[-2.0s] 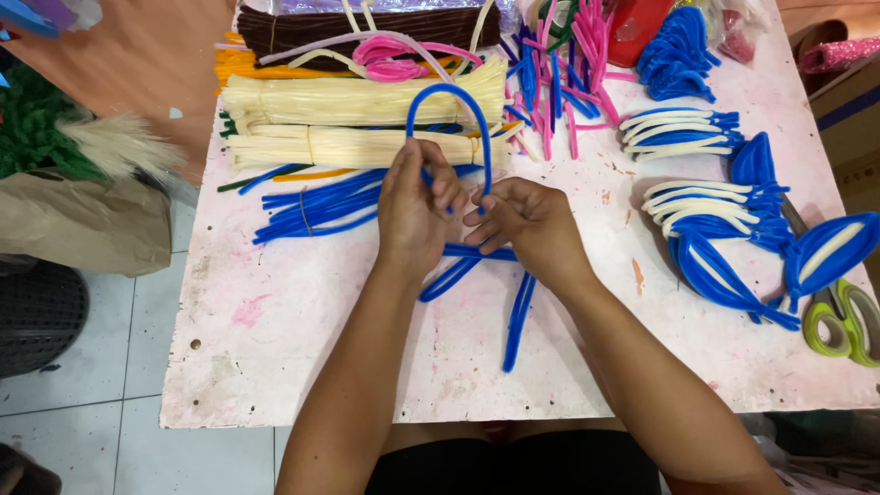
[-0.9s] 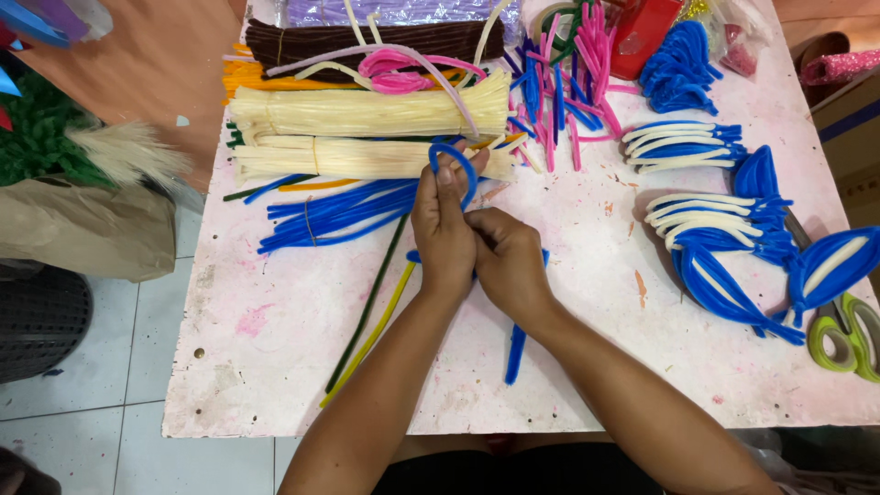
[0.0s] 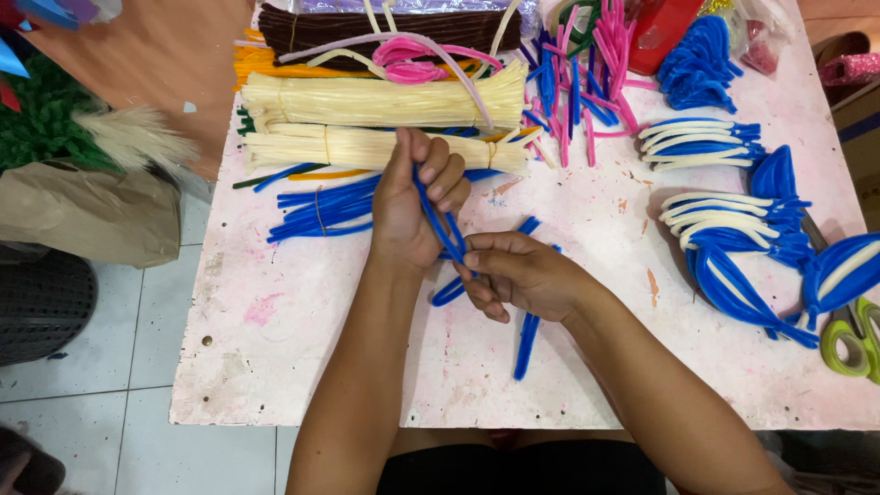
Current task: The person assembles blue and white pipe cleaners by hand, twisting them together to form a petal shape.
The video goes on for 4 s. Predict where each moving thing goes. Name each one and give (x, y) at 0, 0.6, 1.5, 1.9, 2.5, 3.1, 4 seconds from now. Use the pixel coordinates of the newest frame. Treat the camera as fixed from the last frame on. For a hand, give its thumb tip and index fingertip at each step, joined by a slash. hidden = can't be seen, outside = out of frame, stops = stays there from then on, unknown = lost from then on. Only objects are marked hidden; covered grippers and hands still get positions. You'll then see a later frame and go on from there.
blue pipe cleaner: (440, 220) (439, 205) (483, 252) stops
cream pipe cleaner: hidden hidden hidden hidden (541, 162) outside (474, 131)
left hand: (397, 125)/(421, 158) (378, 136)/(404, 145) (426, 152)/(429, 136) (439, 175)/(441, 132) (428, 166)/(440, 138) (425, 149)/(367, 99) (432, 136)/(474, 154)
right hand: (465, 259)/(462, 277) (486, 237)/(483, 253) (542, 264)/(529, 262) (518, 168)/(514, 159) (581, 165)/(582, 151) outside (490, 236)/(484, 236)

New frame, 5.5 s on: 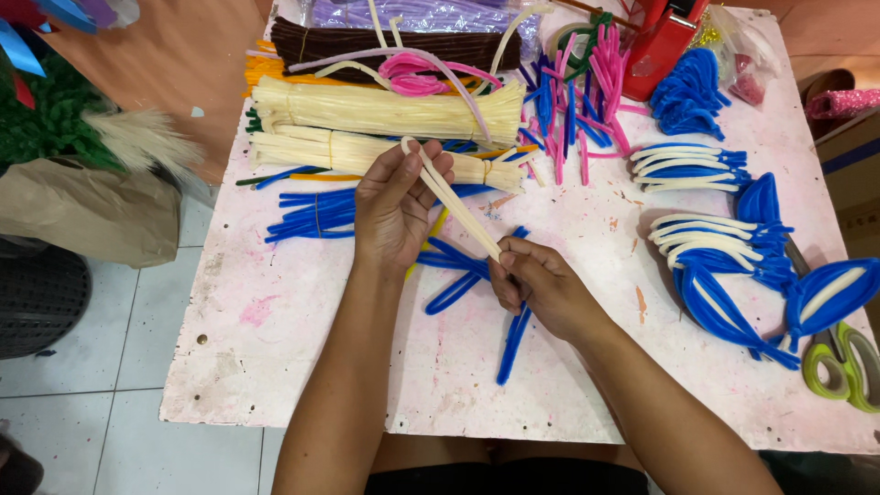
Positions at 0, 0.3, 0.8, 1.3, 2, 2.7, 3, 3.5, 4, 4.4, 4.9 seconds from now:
blue pipe cleaner: (514, 338) (514, 338) (514, 338) (514, 338) (514, 338) (514, 338) (514, 338) (514, 338) (514, 338) (514, 338) (560, 224)
cream pipe cleaner: (454, 201) (453, 208) (460, 210) (463, 207) (480, 202) (567, 180) (573, 181) (501, 172) (476, 151) (487, 150) (509, 198)
left hand: (419, 158)/(416, 146) (419, 158)/(410, 155) (410, 156)/(418, 159) (418, 159)/(415, 150) (419, 157)/(426, 147) (515, 238)/(515, 223) (515, 234)/(517, 228) (494, 218)/(490, 209) (464, 208)/(460, 192) (436, 189)/(437, 171) (462, 215)/(465, 192)
right hand: (500, 256)/(495, 275) (496, 263)/(491, 288) (509, 264)/(507, 293) (513, 257)/(511, 289) (549, 238)/(533, 252) (542, 215)/(539, 209) (547, 211)/(542, 211) (536, 218)/(538, 202) (500, 251)/(501, 235) (561, 257)/(553, 236) (621, 214)/(624, 201)

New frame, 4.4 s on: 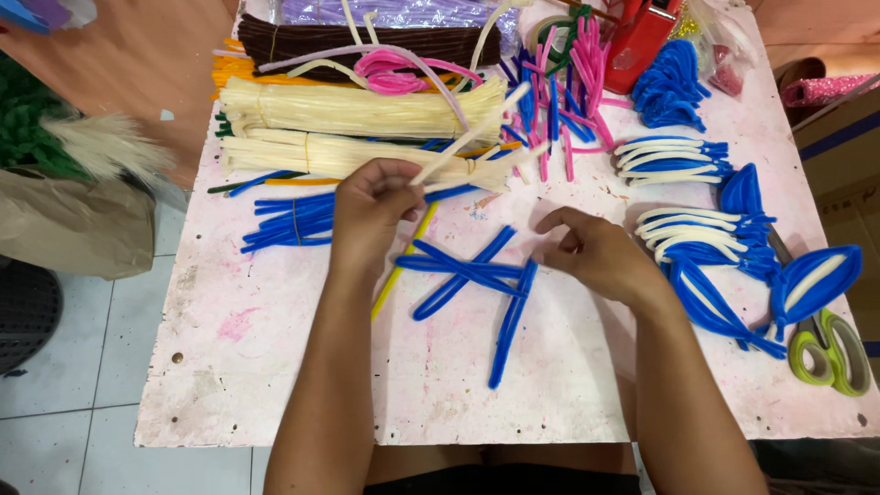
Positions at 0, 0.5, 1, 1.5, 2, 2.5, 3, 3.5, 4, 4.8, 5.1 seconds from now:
blue pipe cleaner: (512, 322) (548, 225) (553, 230) (560, 206) (526, 168) (386, 132) (410, 127) (423, 141) (427, 136) (487, 136) (455, 118)
cream pipe cleaner: (470, 148) (494, 197) (508, 188) (507, 188) (502, 216) hidden hidden hidden (526, 183) (550, 208) (510, 266)
left hand: (419, 191)/(419, 171) (446, 216)/(449, 193) (465, 206)/(463, 182) (468, 200)/(467, 180) (468, 198)/(478, 201) (442, 175)/(441, 172) (453, 188)/(451, 187) (466, 195)/(465, 190) (459, 193)/(452, 197) (484, 201)/(478, 198) (469, 186)/(465, 190)
right hand: (549, 256)/(540, 234) (608, 210)/(610, 196) (606, 185)/(599, 180) (643, 166)/(635, 158) (590, 166)/(585, 152) (470, 222)/(468, 211) (494, 197)/(479, 184) (483, 197)/(476, 200) (542, 180)/(536, 170) (579, 174)/(571, 158) (500, 201)/(510, 179)

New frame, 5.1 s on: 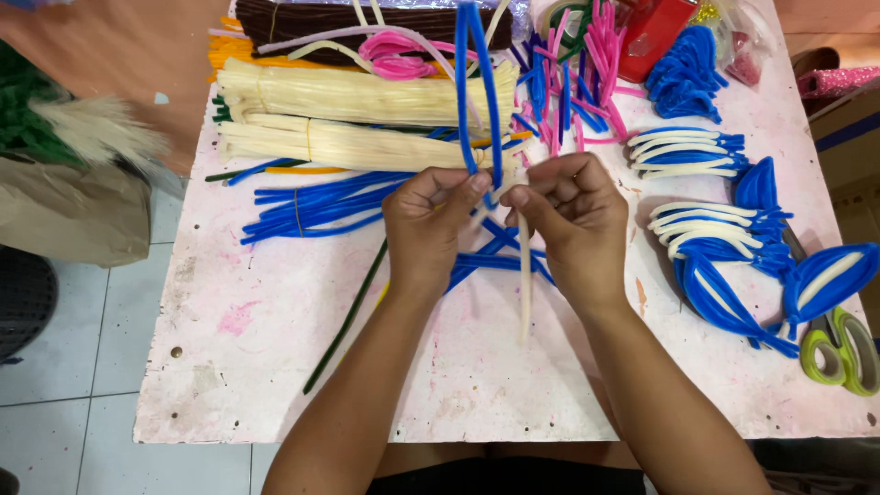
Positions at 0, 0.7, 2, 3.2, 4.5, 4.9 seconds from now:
blue pipe cleaner: (512, 242) hidden (487, 201) (570, 209) (636, 163) (609, 163)
blue pipe cleaner: (478, 103) (537, 110) (443, 91) (549, 144) (520, 109) (529, 117)
cream pipe cleaner: (524, 261) (544, 275) (477, 252) (511, 308) (439, 319) (437, 321)
left hand: (482, 177)/(478, 181) (527, 214)/(547, 210) (461, 165)/(473, 166) (546, 228)/(550, 236) (517, 218)/(515, 206) (520, 221)/(512, 211)
right hand: (515, 193)/(526, 170) (542, 215)/(550, 231) (480, 210)/(484, 196) (565, 176)/(559, 180) (698, 122)/(684, 123) (657, 134)/(652, 136)

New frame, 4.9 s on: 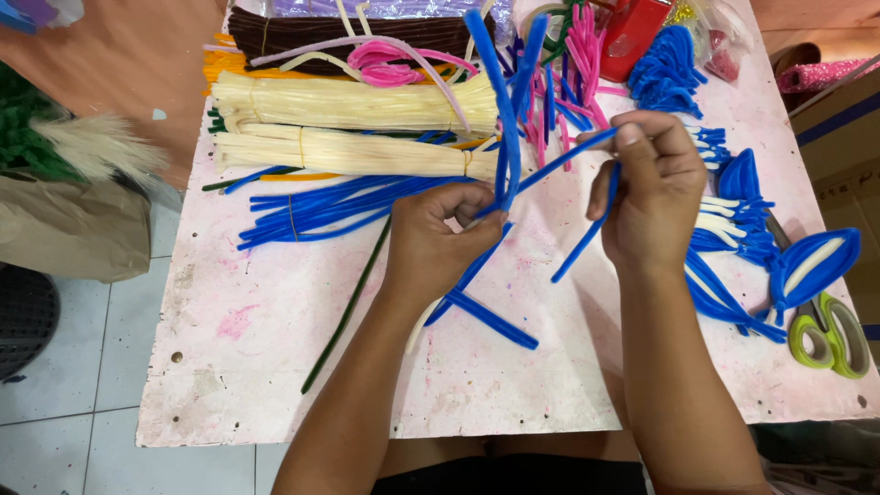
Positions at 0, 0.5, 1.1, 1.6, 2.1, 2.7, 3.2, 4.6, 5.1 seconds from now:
blue pipe cleaner: (584, 158) (517, 257) (492, 258) (539, 245) (534, 260) (477, 243) (439, 230) (489, 250) (495, 252)
blue pipe cleaner: (506, 117) (458, 124) (433, 120) (556, 96) (541, 99) (537, 102) (392, 79) (513, 94) (520, 98)
blue pipe cleaner: (487, 316) (487, 316) (487, 316) (487, 316) (487, 316) (487, 316) (486, 265) (632, 146) (608, 152)
cream pipe cleaner: (426, 316) (446, 285) (461, 274) (505, 273) (504, 279) (455, 253) (419, 235) (456, 267) (462, 270)
left hand: (502, 217)/(494, 208) (496, 216)/(484, 210) (479, 200)/(477, 196) (508, 206)/(510, 200) (509, 214)/(507, 197) (482, 192)/(476, 183) (411, 162)/(412, 159) (485, 201)/(485, 192) (497, 207)/(494, 198)
right hand: (627, 128)/(622, 131) (499, 195)/(492, 170) (492, 209)/(482, 186) (522, 173)/(519, 181) (519, 178)/(522, 185) (508, 179)/(509, 161) (466, 232)/(463, 227) (695, 104)/(673, 107) (661, 113)/(638, 110)

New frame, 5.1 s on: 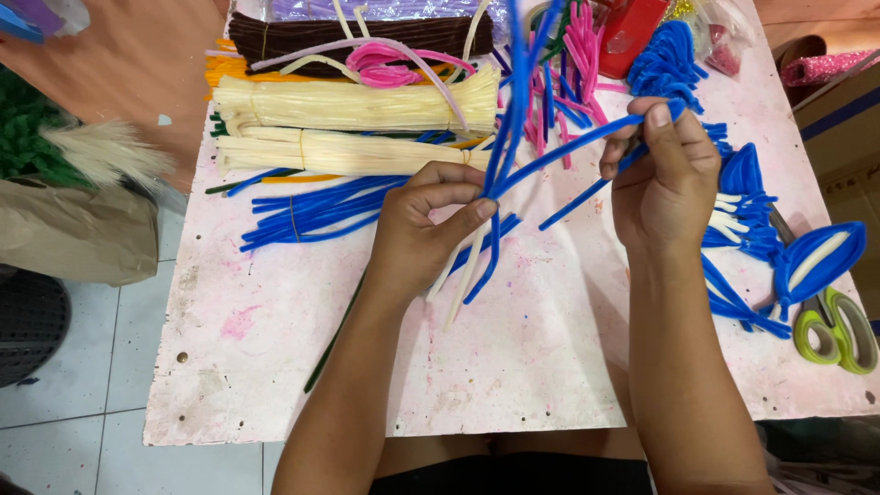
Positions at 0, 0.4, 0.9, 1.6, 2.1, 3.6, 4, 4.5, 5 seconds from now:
blue pipe cleaner: (516, 96) (519, 99) (518, 100) (520, 115) (507, 98) (521, 96) (511, 96) (483, 99) (522, 110)
blue pipe cleaner: (605, 148) (620, 143) (623, 142) (523, 187) (515, 236) (522, 256) (525, 265) (526, 267) (515, 257)
cream pipe cleaner: (461, 268) (458, 269) (456, 270) (451, 272) (464, 269) (476, 261) (478, 253) (483, 258) (483, 246)
right hand: (657, 108)/(635, 106) (683, 102)/(662, 103) (689, 102)/(669, 103) (547, 161)/(550, 142) (506, 182)/(500, 171) (513, 187)/(511, 194) (509, 185)/(506, 187) (490, 197)/(491, 174) (502, 186)/(502, 181)

